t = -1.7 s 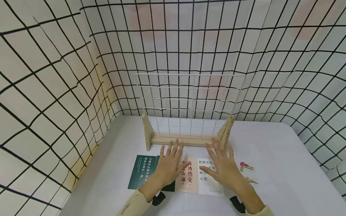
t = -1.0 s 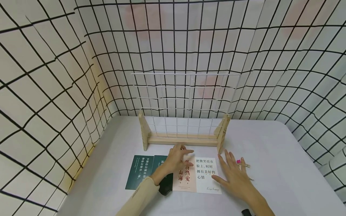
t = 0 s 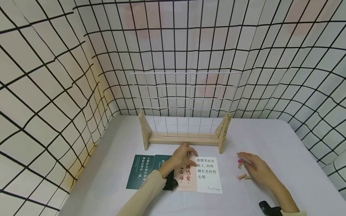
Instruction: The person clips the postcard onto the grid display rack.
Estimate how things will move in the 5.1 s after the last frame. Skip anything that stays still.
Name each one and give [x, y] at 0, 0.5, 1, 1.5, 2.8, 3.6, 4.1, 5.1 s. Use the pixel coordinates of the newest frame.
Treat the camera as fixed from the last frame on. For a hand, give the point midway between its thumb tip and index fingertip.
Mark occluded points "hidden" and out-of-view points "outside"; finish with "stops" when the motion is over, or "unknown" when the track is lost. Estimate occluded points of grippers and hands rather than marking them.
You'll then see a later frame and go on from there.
white postcard with black text: [209, 175] [209, 175] [210, 176] [210, 176] [209, 172] [193, 151] [173, 134] [153, 101]
wooden clip with magenta heart: [242, 161] [241, 160] [240, 162] [240, 163] [241, 153] [237, 154] [230, 155] [208, 159]
left hand: [199, 160] [200, 162] [201, 164] [201, 164] [201, 155] [183, 136] [165, 121] [142, 88]
right hand: [242, 158] [241, 162] [241, 162] [241, 162] [244, 153] [240, 155] [233, 155] [211, 161]

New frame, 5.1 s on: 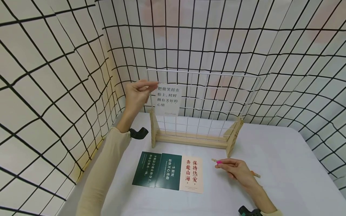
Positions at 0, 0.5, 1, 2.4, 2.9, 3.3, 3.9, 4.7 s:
wooden clip with magenta heart: [217, 161] [209, 144] [202, 112] [183, 84] [181, 84] stops
left hand: [157, 85] [160, 83] [161, 83] [161, 83] [161, 83] [161, 83] [158, 87] [180, 136]
right hand: [220, 164] [210, 145] [206, 114] [187, 84] [185, 84] [184, 83] [193, 92] [240, 137]

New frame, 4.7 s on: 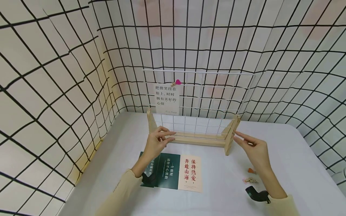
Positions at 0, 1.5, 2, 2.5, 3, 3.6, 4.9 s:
pink postcard with red text: [190, 173] [190, 173] [190, 173] [190, 173] [191, 172] [192, 171] [196, 166]
left hand: [177, 135] [186, 158] [187, 160] [186, 160] [186, 159] [186, 159] [186, 151]
right hand: [237, 135] [253, 167] [252, 167] [251, 169] [255, 166] [254, 164] [253, 167]

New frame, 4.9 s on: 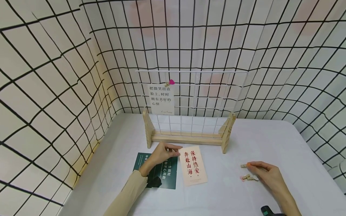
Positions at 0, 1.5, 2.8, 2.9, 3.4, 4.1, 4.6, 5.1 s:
pink postcard with red text: [193, 165] [207, 107] [210, 104] [210, 102] [214, 102] stops
wooden clip with orange heart: [246, 166] [246, 166] [246, 166] [246, 166] [245, 166] [241, 137] [239, 97] [233, 86]
left hand: [183, 151] [200, 93] [203, 90] [204, 90] [207, 87] stops
right hand: [250, 164] [249, 164] [249, 164] [249, 165] [249, 164] [247, 138] [248, 98] [241, 86]

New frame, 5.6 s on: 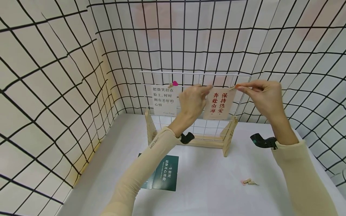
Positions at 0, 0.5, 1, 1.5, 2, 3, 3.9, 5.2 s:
dark green postcard: [167, 173] [167, 173] [167, 173] [167, 173] [167, 173] [167, 172] [174, 170] [179, 173]
left hand: [211, 89] [211, 88] [204, 91] [188, 122] [171, 148] [163, 161] [166, 162] [169, 166]
right hand: [241, 87] [240, 88] [243, 94] [243, 124] [248, 157] [257, 181] [258, 182] [262, 179]

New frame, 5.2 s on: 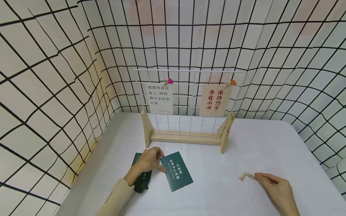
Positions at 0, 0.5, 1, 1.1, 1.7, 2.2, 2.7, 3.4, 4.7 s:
dark green postcard: [176, 171] [177, 171] [178, 175] [178, 174] [178, 173] [173, 163] [170, 148] [165, 132] [168, 125]
wooden clip with white heart: [252, 176] [251, 177] [249, 177] [249, 177] [248, 178] [251, 174] [238, 166] [195, 133] [184, 116]
left hand: [167, 164] [168, 163] [169, 163] [169, 163] [167, 159] [161, 152] [155, 144] [150, 137] [156, 131]
right hand: [259, 175] [256, 176] [253, 178] [253, 178] [253, 179] [255, 175] [242, 166] [200, 135] [190, 116]

